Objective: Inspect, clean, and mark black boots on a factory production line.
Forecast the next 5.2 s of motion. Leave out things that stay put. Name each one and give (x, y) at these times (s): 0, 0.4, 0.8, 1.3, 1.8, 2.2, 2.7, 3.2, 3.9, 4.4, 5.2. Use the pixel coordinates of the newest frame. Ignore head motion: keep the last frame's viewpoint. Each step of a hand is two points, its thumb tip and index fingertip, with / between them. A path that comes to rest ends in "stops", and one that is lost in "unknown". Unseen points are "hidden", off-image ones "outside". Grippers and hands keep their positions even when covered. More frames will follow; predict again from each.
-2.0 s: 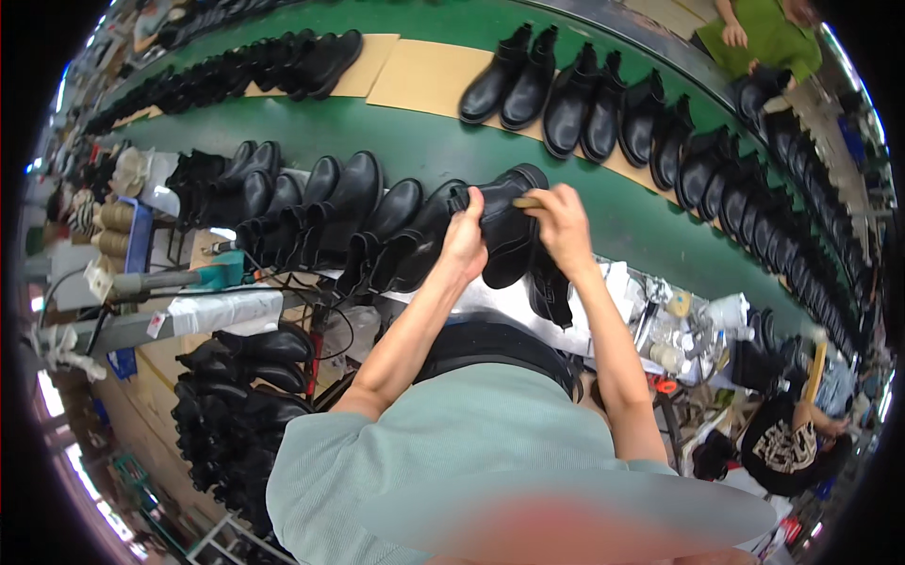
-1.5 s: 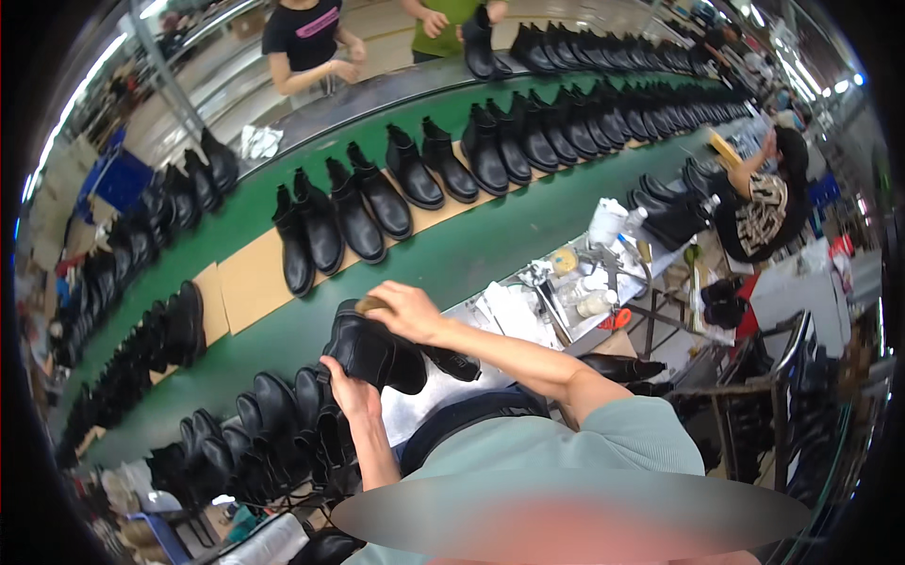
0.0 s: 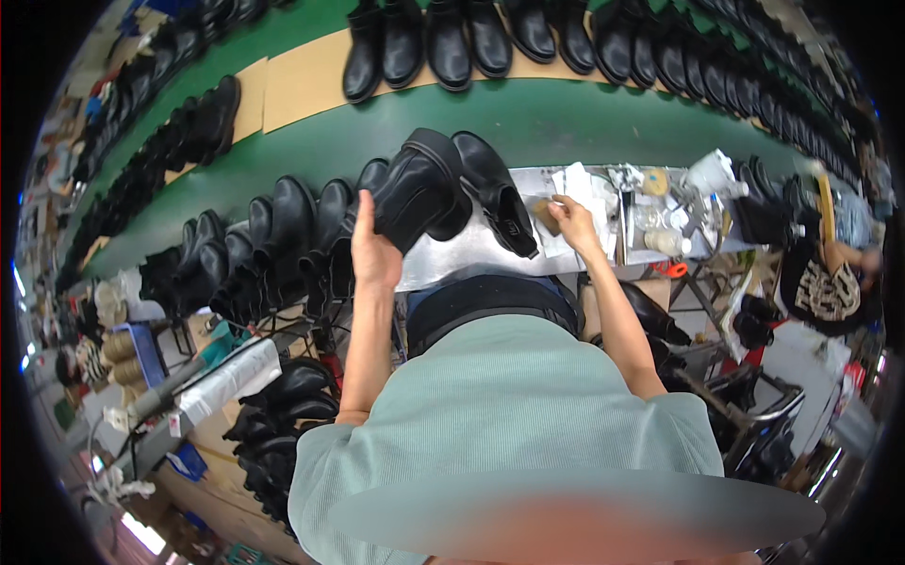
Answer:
black ankle boot: (414, 191) (433, 194) (448, 207) (444, 213) (447, 206) (445, 201) (424, 203) (435, 242) (435, 242) (435, 242) (447, 190)
black ankle boot: (495, 191) (495, 191) (495, 191) (495, 191) (495, 191) (495, 191) (495, 191) (494, 182) (478, 142) (553, 172) (536, 172)
silver marking pen: hidden hidden (578, 194) (556, 180) (542, 199) (553, 170) (601, 202) (582, 218) (571, 200) hidden hidden
left hand: (360, 194)/(394, 176) (429, 130)/(419, 142) (470, 136)/(467, 136) (476, 134)/(468, 143) (478, 127)/(467, 141) (471, 128)/(465, 134) (467, 272)/(458, 246) (531, 264)/(527, 237) (463, 72)/(466, 76) (485, 158)/(479, 140) (419, 176)/(444, 171)
right hand: (555, 208)/(559, 200) (573, 226)/(580, 222) (536, 207)/(538, 193) (504, 210)/(509, 203) (489, 218)/(496, 208) (507, 192)/(512, 187) (583, 218)/(586, 215) (573, 223)/(578, 219) (570, 233)/(580, 219) (563, 165)/(535, 152) (556, 163)/(534, 152)

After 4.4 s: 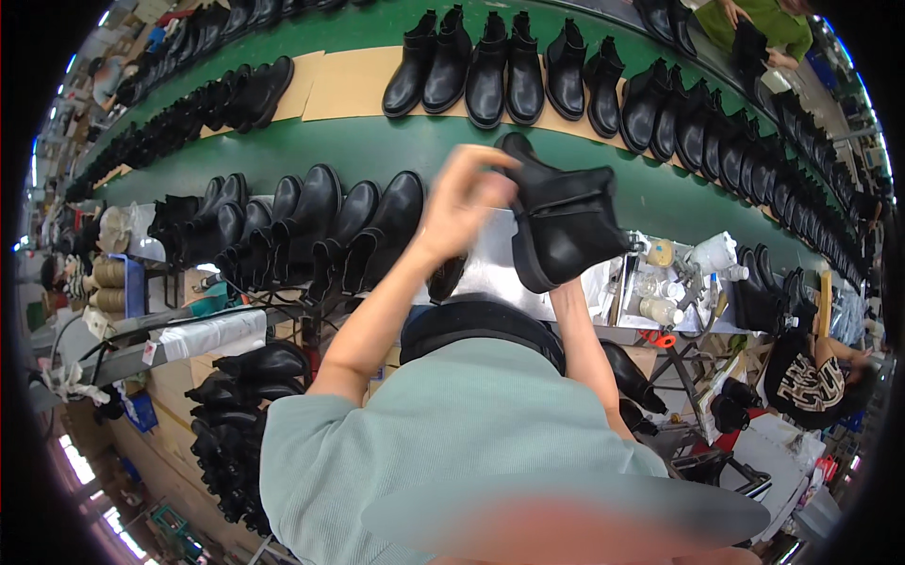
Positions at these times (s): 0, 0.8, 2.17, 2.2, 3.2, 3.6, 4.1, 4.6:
black ankle boot: (448, 274) (463, 218) (385, 214) (387, 217) (457, 253) stops
black ankle boot: (561, 219) (546, 213) (500, 222) stops
brown cleaning block: hidden hidden (544, 258) (542, 254) (461, 200) (465, 184) (468, 185) (468, 216)
left hand: (503, 190)/(501, 173) (439, 199)/(463, 201) (358, 178)/(396, 143) (358, 181)/(404, 143) (451, 213)/(416, 169) (451, 214)/(415, 170) (453, 214)/(417, 170) (455, 218)/(421, 175)
right hand: (572, 214)/(549, 199) (566, 212)/(549, 199) (536, 251)/(547, 249) (537, 253)/(550, 249) (453, 171)/(469, 160) (456, 168)/(472, 163) (461, 167)/(475, 165) (461, 184)/(474, 181)

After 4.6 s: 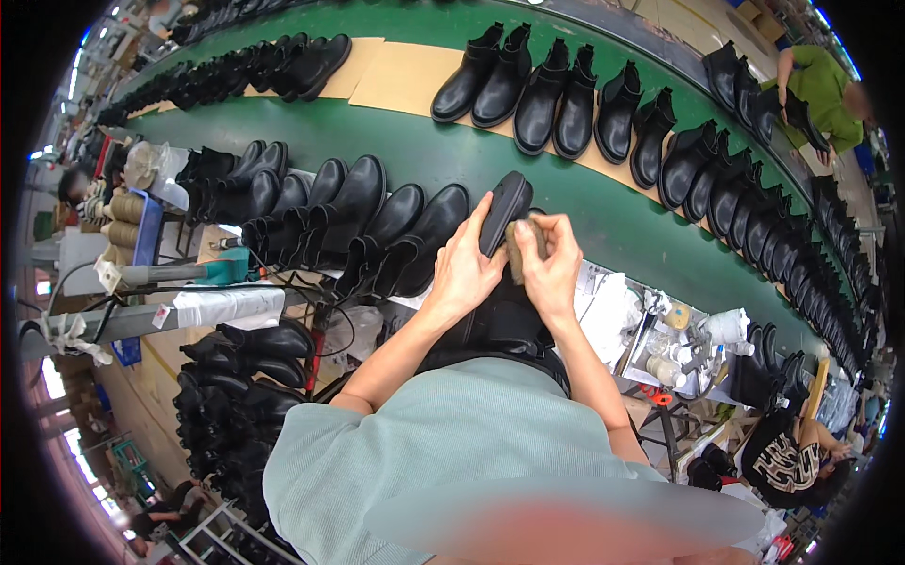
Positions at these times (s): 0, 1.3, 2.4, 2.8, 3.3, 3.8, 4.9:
brown cleaning block: (520, 250) (521, 234) (529, 218) (539, 217) (560, 233) (542, 229) (560, 249)
right hand: (524, 218)/(534, 217) (526, 206)/(536, 206) (536, 201)/(549, 201) (539, 201)/(550, 200) (570, 211)/(574, 201) (540, 204)/(548, 204) (541, 238)/(542, 227)

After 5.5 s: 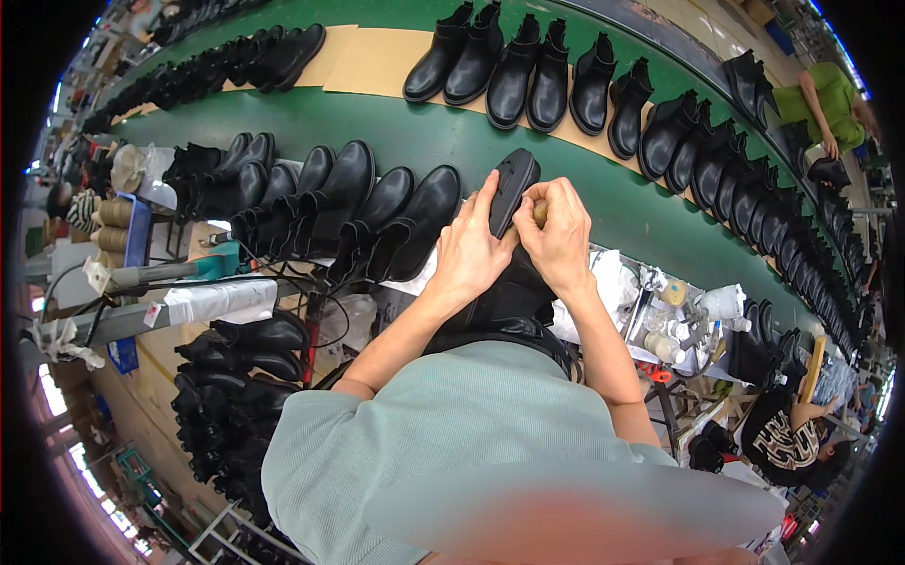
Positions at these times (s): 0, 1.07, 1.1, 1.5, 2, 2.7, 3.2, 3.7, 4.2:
black ankle boot: (511, 275) (511, 263) (510, 263) (470, 247) (485, 201) (504, 127) (511, 125) (501, 179) (512, 200)
black ankle boot: (540, 235) (540, 235) (540, 235) (527, 246) (537, 210) (563, 146) (572, 145) (536, 193) (556, 218)
brown cleaning block: (539, 213) hidden hidden hidden hidden (584, 292) stops
left hand: (516, 228)/(489, 173) (529, 222)/(509, 172) (528, 224)/(508, 174) (474, 196)/(460, 186) (464, 186)/(481, 188) (471, 147)/(493, 155) (476, 144)/(494, 150) (474, 188)/(516, 201) (481, 212)/(531, 220)
right hand: (525, 204)/(532, 199) (530, 175)/(539, 143) (539, 167)/(539, 147) (539, 251)/(554, 244) (560, 216)/(546, 214) (588, 171)/(568, 175) (595, 172)/(575, 178) (566, 210)/(545, 210) (603, 297)/(611, 301)

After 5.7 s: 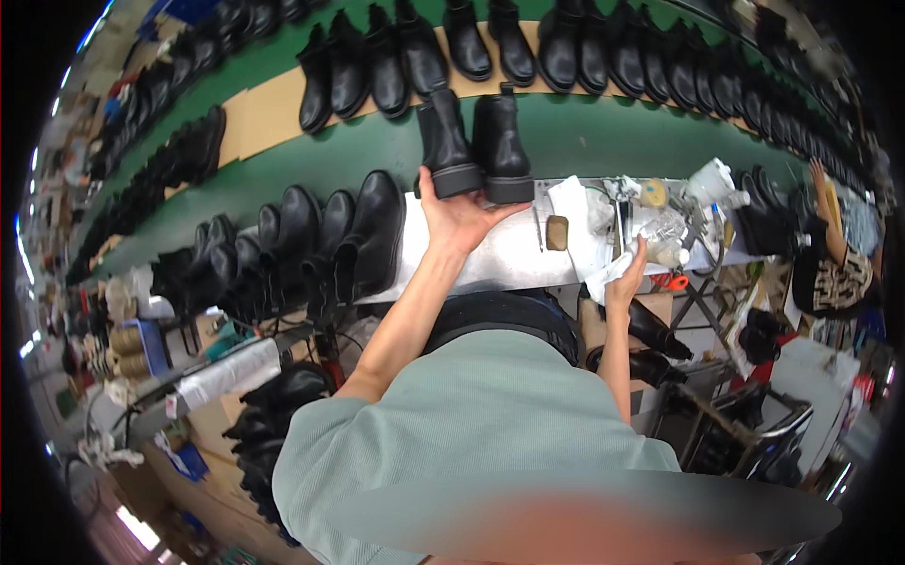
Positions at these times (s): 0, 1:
black ankle boot: (502, 145) (519, 170)
white cloth: (611, 275) (476, 181)
right hand: (628, 249)/(646, 234) (473, 153)/(460, 129)

